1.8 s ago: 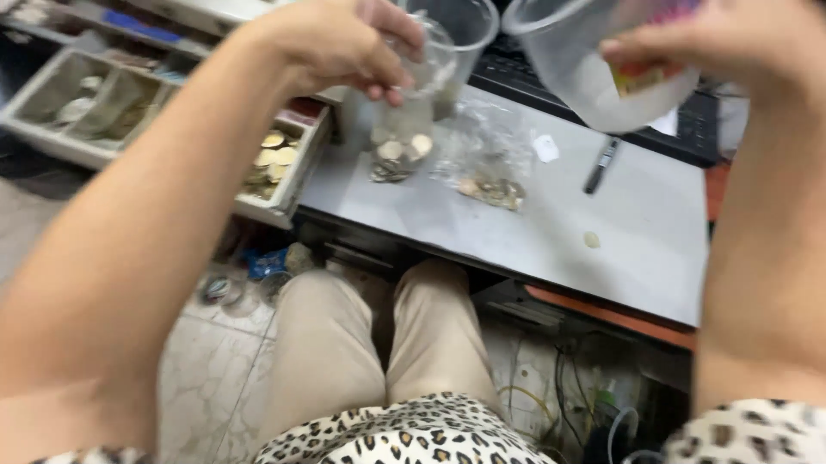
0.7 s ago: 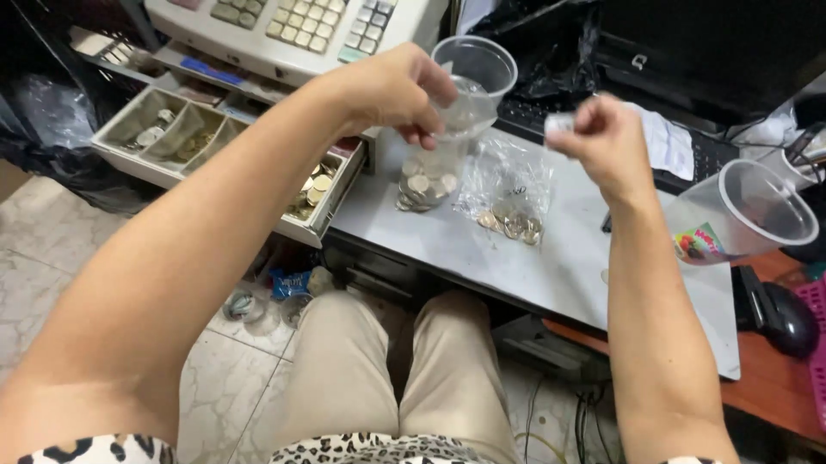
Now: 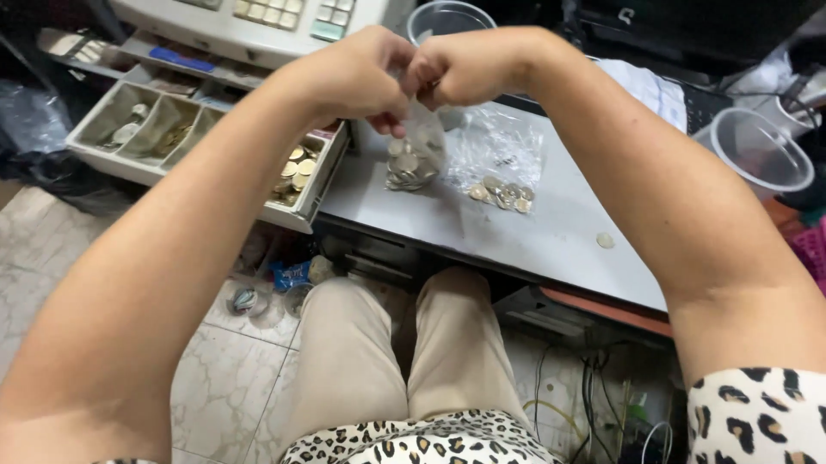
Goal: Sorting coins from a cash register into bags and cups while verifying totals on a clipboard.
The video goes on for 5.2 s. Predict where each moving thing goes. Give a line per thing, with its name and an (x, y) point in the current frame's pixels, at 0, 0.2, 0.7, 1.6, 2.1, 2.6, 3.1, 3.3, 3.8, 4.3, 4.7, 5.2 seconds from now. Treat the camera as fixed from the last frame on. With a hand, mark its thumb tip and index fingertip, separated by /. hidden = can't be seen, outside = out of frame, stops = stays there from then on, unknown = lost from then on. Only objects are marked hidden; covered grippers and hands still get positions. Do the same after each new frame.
plastic bag full of silver coins: (414, 150) (421, 156) (419, 157) (422, 165) (422, 168) (422, 162) (433, 165) (445, 162) (423, 178) (430, 208) stops
small white paper slip: hidden hidden hidden (418, 164) (417, 165) (417, 165) (425, 173) (428, 175) (431, 181) (425, 207) (425, 211) (420, 215)
left hand: (399, 115)/(427, 98) (414, 122)/(453, 90) (404, 108)/(456, 106) (427, 109)/(455, 125) (433, 106)/(434, 102) (442, 81)/(453, 65) (445, 138)/(439, 152) (445, 151)/(439, 164) (449, 185)/(499, 229) (423, 210)/(472, 213) (442, 223)/(455, 231) (449, 238)/(447, 242)
right hand: (441, 101)/(413, 128) (436, 122)/(416, 137) (432, 132)/(414, 139) (460, 148)/(448, 136) (455, 149)/(418, 163) (449, 155)/(434, 64) (458, 82)/(452, 91) (453, 109)/(455, 98) (464, 154)/(444, 154) (465, 274)/(449, 268) (464, 271)/(466, 266) (457, 280)/(456, 265)

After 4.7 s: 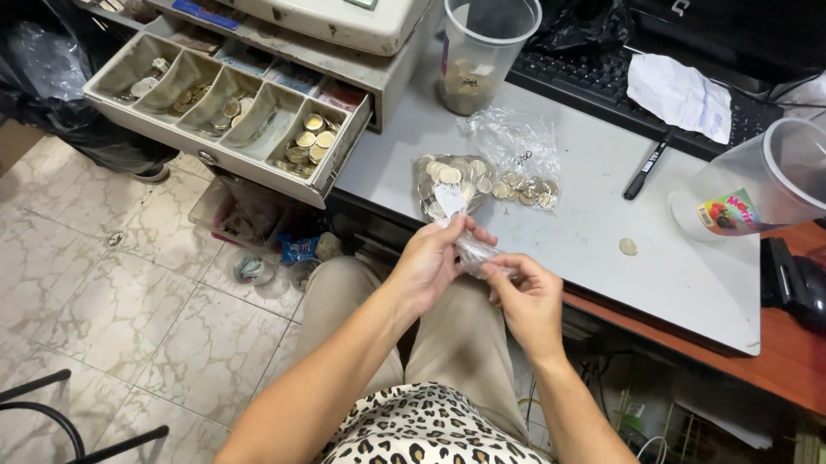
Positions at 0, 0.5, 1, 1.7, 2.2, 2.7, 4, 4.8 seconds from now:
plastic bag full of silver coins: (452, 196) (452, 197) (448, 189) (448, 179) (439, 166) (434, 182) (452, 180) (449, 185)
small white paper slip: (449, 198) (443, 203) (436, 194) (440, 189) (437, 191) (433, 194) hidden hidden
black marker pen: (647, 166) (647, 166) (647, 166) (647, 166) (647, 166) (647, 166) (647, 166) (555, 200)
left hand: (465, 213)/(477, 222) (471, 229)/(467, 232) (441, 233)/(433, 236) (430, 205)/(432, 210) (419, 195)/(433, 181) (413, 214)/(420, 208) (458, 173)/(460, 162) (448, 138)/(441, 152)
right hand: (483, 265)/(485, 260) (474, 273)/(474, 257) (463, 252)/(459, 252) (455, 208)/(451, 206) (428, 194)/(444, 167) (452, 196)/(447, 170) (463, 143)/(456, 147) (643, 173)/(660, 152)

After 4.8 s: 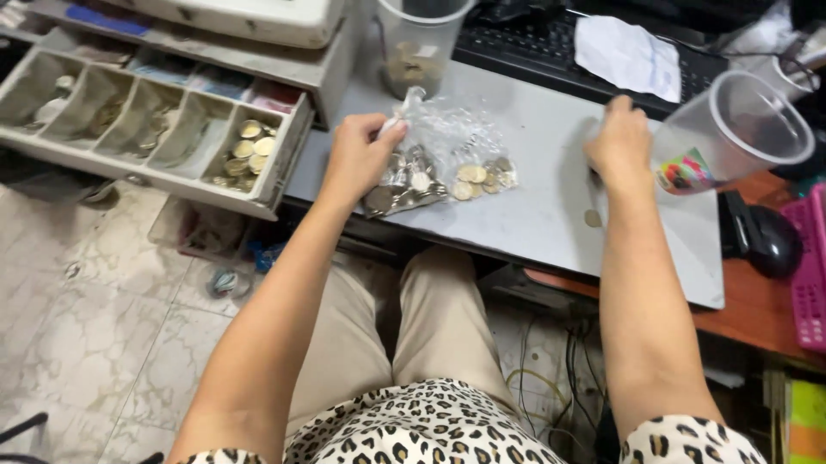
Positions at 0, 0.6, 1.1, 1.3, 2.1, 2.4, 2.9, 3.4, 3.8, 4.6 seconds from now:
plastic bag full of silver coins: (405, 174) (395, 169) (395, 169) (394, 177) (388, 169) (389, 169) stops
black marker pen: (522, 173) (460, 205) (514, 150) (432, 165) (425, 172) (428, 172) (430, 170) (435, 167) stops
left hand: (398, 125)/(393, 140) (428, 234)/(431, 234) (362, 166)/(381, 169) (379, 160)/(382, 158) stops
right hand: (599, 138)/(613, 116) (442, 211)/(444, 205) (503, 141)/(511, 138) (416, 166)/(422, 149) (399, 175)/(400, 170) (404, 179)/(405, 178) (405, 177)/(408, 178) (412, 172)/(415, 175) (414, 169)/(416, 169) (416, 166)/(418, 169)

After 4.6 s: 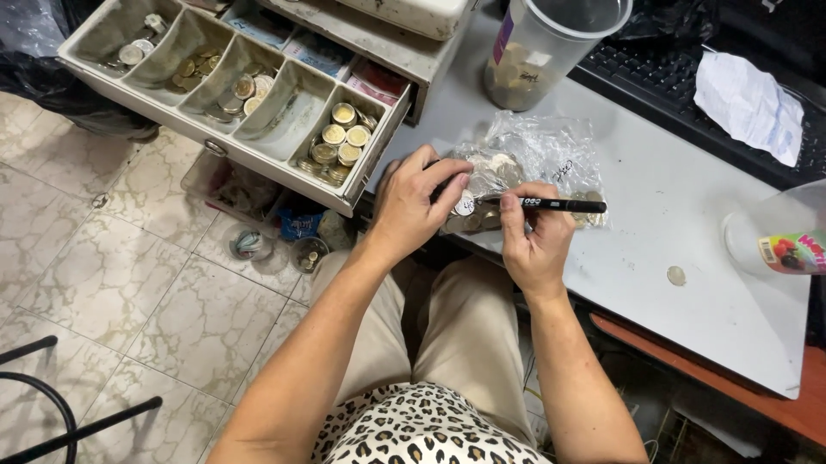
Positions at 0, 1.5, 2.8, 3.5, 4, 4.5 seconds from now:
plastic bag full of silver coins: (483, 186) (480, 185) (497, 212) (469, 181) (458, 158) (446, 179)
marked plastic bag with a few coins: (561, 165) (561, 165) (561, 165) (561, 165) (578, 172) (586, 149)
black marker pen: (545, 204) (521, 220) (681, 403) (723, 199) (787, 253) (787, 253)
left hand: (464, 178)/(474, 172) (464, 178)/(472, 173) (506, 300)/(524, 248) (526, 231)/(537, 205) (498, 210)/(509, 183) (568, 129)/(559, 135)
right hand: (510, 192)/(509, 194) (486, 207)/(488, 206) (527, 275)/(525, 269) (658, 178)/(676, 191) (592, 132)/(593, 134) (619, 108)/(634, 100)

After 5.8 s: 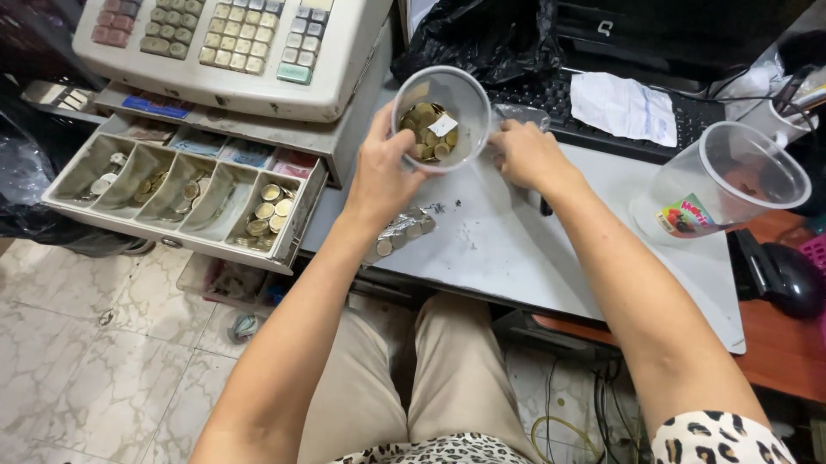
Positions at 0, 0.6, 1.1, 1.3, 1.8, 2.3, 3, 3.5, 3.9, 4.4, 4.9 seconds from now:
marked plastic bag with a few coins: (519, 122) (521, 153) stops
clear plastic cup with purple label: (440, 120) (461, 149) (461, 177) stops
clear unmarked plastic bag: hidden hidden hidden hidden hidden hidden (264, 206) (171, 227) (210, 306) (354, 300) (436, 307)
left hand: (441, 169)/(412, 158) (476, 191)/(434, 175) (460, 260)/(440, 224) (331, 339)/(327, 308) (269, 394)/(264, 392) (254, 402)/(251, 402) (240, 349)/(241, 349) (188, 307)/(184, 307) (191, 309)/(196, 305) (289, 359)/(291, 352) (421, 339)/(393, 317)
right hand: (500, 164)/(491, 148) (566, 58)/(562, 45) (399, 247)/(388, 232) (280, 373)/(275, 368) (271, 279)/(271, 274) (276, 221)/(271, 221) (266, 186)/(266, 177) (184, 222)/(181, 218) (218, 305)/(221, 289) (414, 241)/(414, 240) (390, 378)/(412, 323)

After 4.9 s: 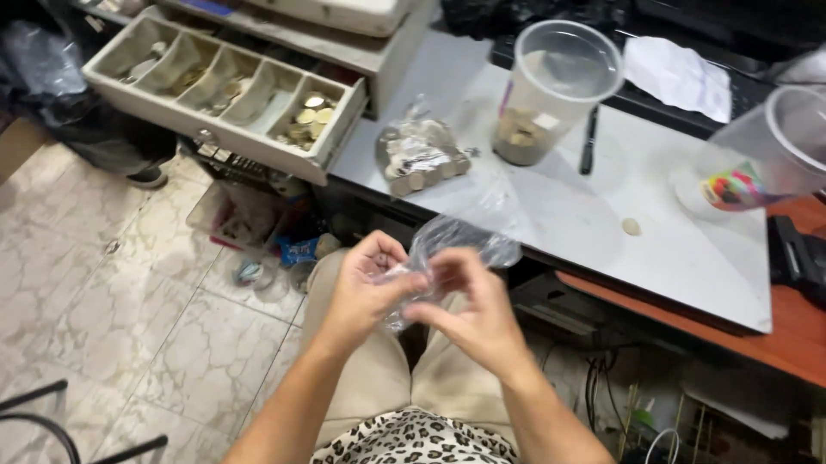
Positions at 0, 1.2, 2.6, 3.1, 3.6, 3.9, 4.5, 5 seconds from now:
clear plastic cup with purple label: (552, 93) (641, 79) hidden outside (531, 3) stops
clear unmarked plastic bag: (452, 251) (511, 67) (505, 120) (501, 117) (523, 116) (515, 117) (536, 92) (526, 109)
left hand: (432, 282)/(407, 259) (457, 38)/(492, 27) (547, 65)/(560, 39) (541, 45)/(554, 24) (568, 23)/(593, 4) (522, 52)/(527, 31) (493, 94)/(494, 101) (563, 11)/(538, 71)
right hand: (398, 313)/(427, 262) (597, 105)/(684, 54) unknown

